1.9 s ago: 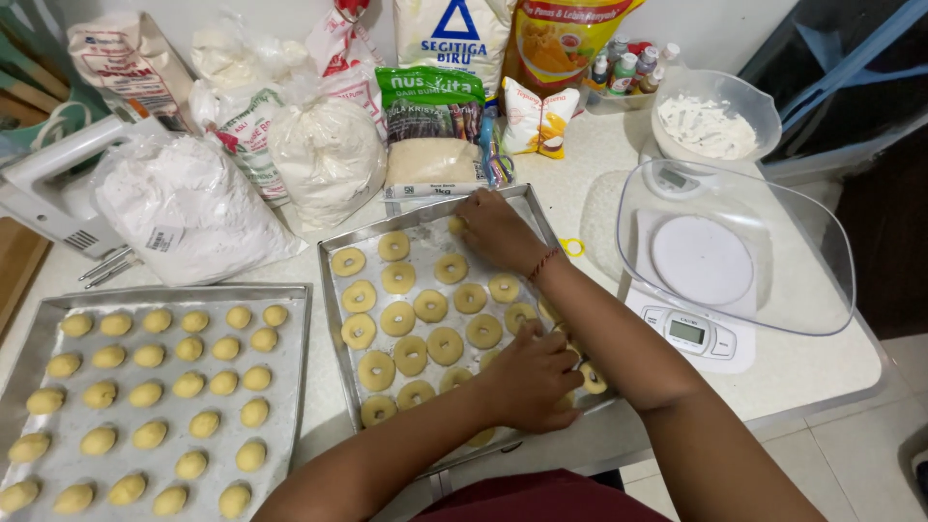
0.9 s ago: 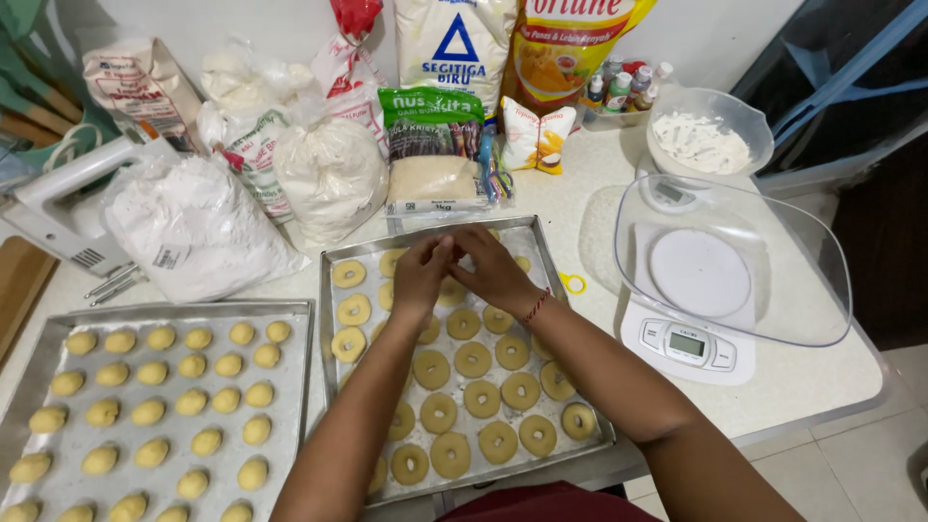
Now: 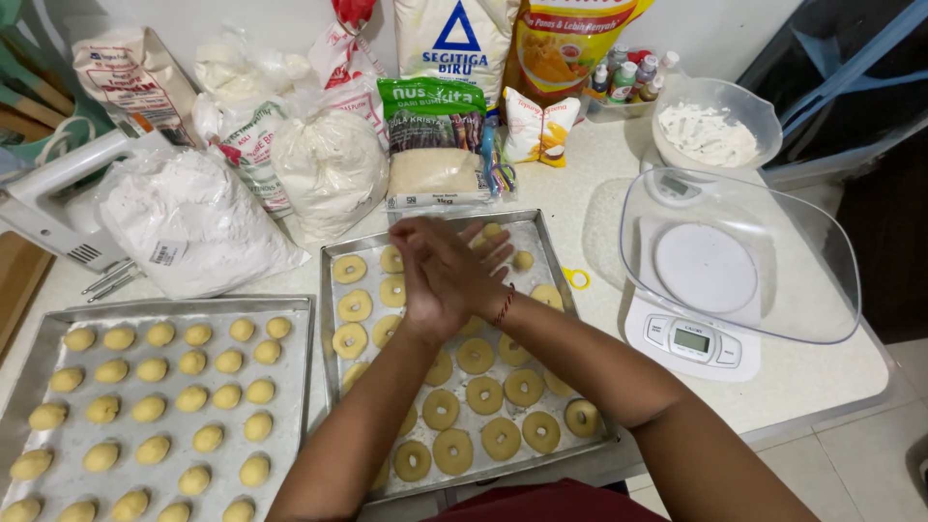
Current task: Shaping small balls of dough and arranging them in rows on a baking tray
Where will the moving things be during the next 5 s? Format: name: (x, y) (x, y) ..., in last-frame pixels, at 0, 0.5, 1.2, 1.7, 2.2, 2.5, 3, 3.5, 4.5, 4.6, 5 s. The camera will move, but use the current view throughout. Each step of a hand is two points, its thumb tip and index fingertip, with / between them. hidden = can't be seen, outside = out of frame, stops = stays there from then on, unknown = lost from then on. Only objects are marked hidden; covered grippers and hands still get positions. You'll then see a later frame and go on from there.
piece of yellow dough: hidden hidden (446, 291) (454, 264) (453, 254) (455, 255) (459, 254) (460, 259) (466, 256) stops
left hand: (395, 239)/(403, 233) (407, 276)/(454, 231) (385, 236)/(462, 230) (415, 220)/(438, 221) (457, 255)/(445, 258) (458, 250)/(447, 259) (461, 254)/(453, 259) (461, 246)/(455, 251) (467, 254)/(464, 253) (465, 252)/(466, 254) (467, 249)/(463, 247)
right hand: (415, 235)/(395, 224) (400, 241)/(388, 230) (443, 210)/(417, 225) (446, 267)/(457, 228) (464, 235)/(461, 229) (455, 258)/(460, 257) (469, 240)/(471, 244) (468, 240)/(467, 250) (466, 256)/(468, 254) (467, 257)/(466, 254) (467, 248)/(470, 244)

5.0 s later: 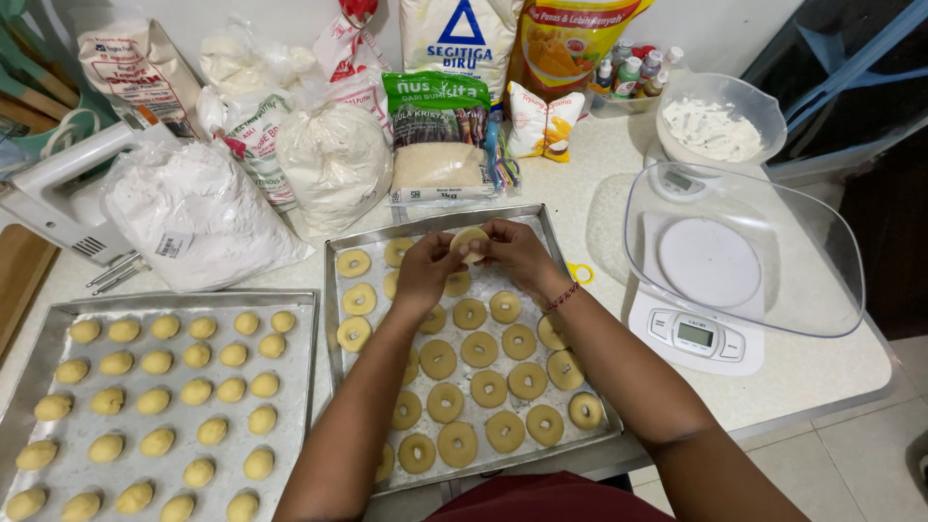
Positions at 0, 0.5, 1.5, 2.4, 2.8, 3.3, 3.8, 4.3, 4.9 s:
left hand: (469, 244)/(466, 242) (468, 248)/(467, 247) (455, 237)/(462, 239) (460, 245)/(460, 245) (458, 238)/(462, 241) (461, 245)/(455, 245) (463, 243)/(463, 245) (458, 245)/(459, 247) (419, 241)/(416, 234)

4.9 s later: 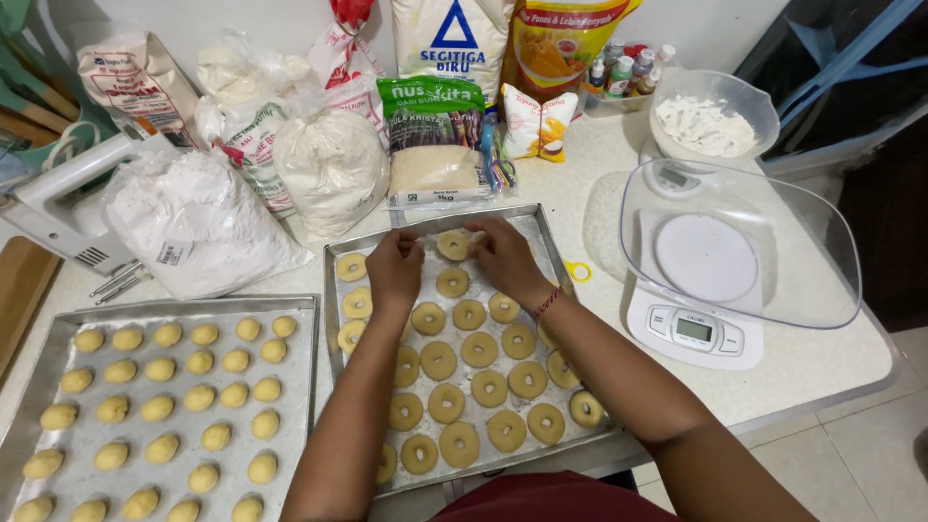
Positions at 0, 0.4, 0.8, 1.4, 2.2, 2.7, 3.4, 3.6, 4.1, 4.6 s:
piece of yellow dough: hidden hidden (483, 243) (483, 232) (429, 276) hidden hidden hidden (435, 284) (457, 262)
left hand: (417, 245)/(414, 238) (429, 266)/(447, 252) (445, 271)/(452, 247) (426, 237)/(424, 212) (373, 221)/(453, 206) (439, 232)/(510, 236) (447, 265)/(495, 265) (455, 261)/(505, 264) (375, 235)/(439, 222) (442, 236)/(418, 216)
right hand: (471, 248)/(466, 226) (475, 263)/(457, 256) (506, 234)/(487, 223) (484, 246)/(485, 223) (427, 289)/(424, 258) (472, 268)/(439, 239) (473, 255)/(428, 250) (482, 253)/(432, 256) (453, 263)/(437, 244) (448, 269)/(462, 256)

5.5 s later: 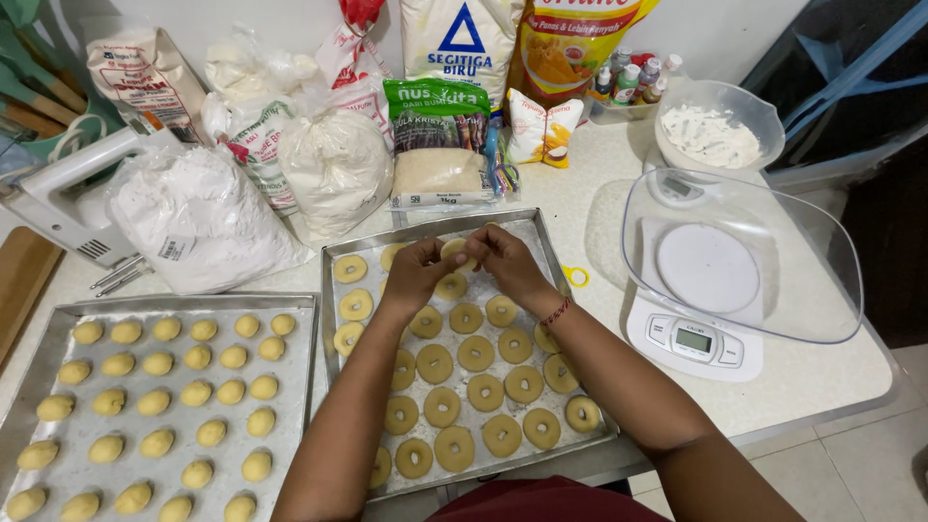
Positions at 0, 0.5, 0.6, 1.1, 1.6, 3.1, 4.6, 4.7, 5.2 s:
left hand: (459, 257)/(451, 262) (464, 257)/(457, 256) (464, 251)/(456, 249) (471, 258)/(463, 260) (472, 255)/(462, 262) (475, 254)/(465, 249) (453, 233)/(463, 249) (459, 235)/(471, 257) (462, 242)/(469, 260)
right hand: (467, 239)/(466, 245) (474, 235)/(470, 248) (465, 245)/(467, 252) (475, 238)/(476, 253) (470, 241)/(472, 253) (473, 240)/(476, 245) (453, 271)/(459, 259) (460, 262)/(458, 253) (463, 251)/(465, 247)

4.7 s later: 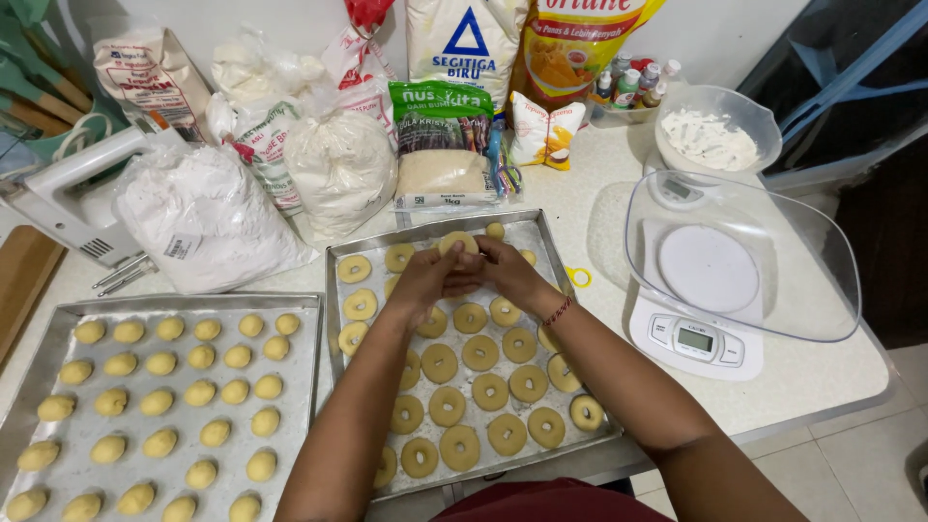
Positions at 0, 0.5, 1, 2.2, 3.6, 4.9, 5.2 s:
left hand: (462, 238)/(473, 259) (465, 244)/(472, 262) (468, 247)/(456, 246) (474, 253)/(471, 254) (470, 249)/(465, 248) (468, 258)/(465, 243) (458, 240)/(464, 246)
right hand: (462, 265)/(460, 255) (466, 254)/(468, 250) (470, 249)/(474, 239) (474, 254)/(474, 256) (470, 257)/(470, 258) (469, 261)/(468, 255) (470, 275)/(462, 255)

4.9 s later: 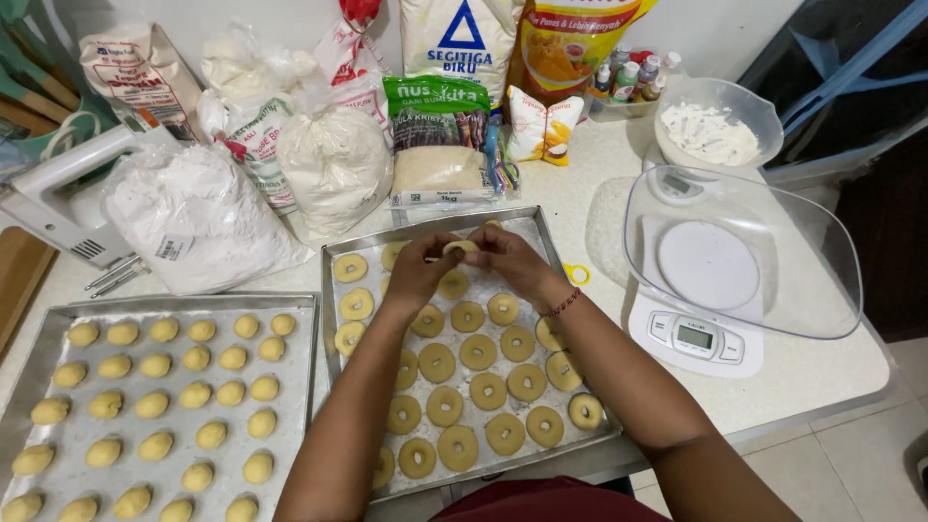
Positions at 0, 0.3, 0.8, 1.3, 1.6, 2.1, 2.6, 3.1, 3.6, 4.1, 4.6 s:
piece of yellow dough: (461, 251) (460, 252) (461, 254) (467, 251) (468, 250) (483, 249) (482, 237) (482, 237) (482, 237) hidden hidden
small yellow dough ball: (493, 225) (493, 225) (493, 225) (493, 225) (493, 225) (497, 224) (500, 223) (504, 223) (447, 234) (413, 238) (445, 242)
small yellow dough ball: hidden (524, 253) (524, 253) (524, 253) (524, 253) (524, 253) (524, 253) (524, 253) (514, 255) (451, 255) hidden
left hand: (463, 253)/(460, 239) (453, 236)/(459, 241) (461, 249)/(454, 243) (458, 242)/(455, 239) (466, 247)/(455, 238) (455, 262)/(456, 248) (469, 278)/(476, 264) (470, 239)/(469, 228) (435, 226)/(449, 232) (411, 225)/(424, 211) (442, 232)/(445, 224)
right hand: (464, 256)/(463, 250) (466, 270)/(457, 250) (467, 251)/(470, 248) (471, 247)/(470, 243) (470, 246)/(468, 240) (478, 246)/(477, 231) (505, 237)/(492, 225) (501, 230)/(507, 212) (520, 263)/(506, 246) (460, 244)/(448, 228) (448, 253)/(441, 224)

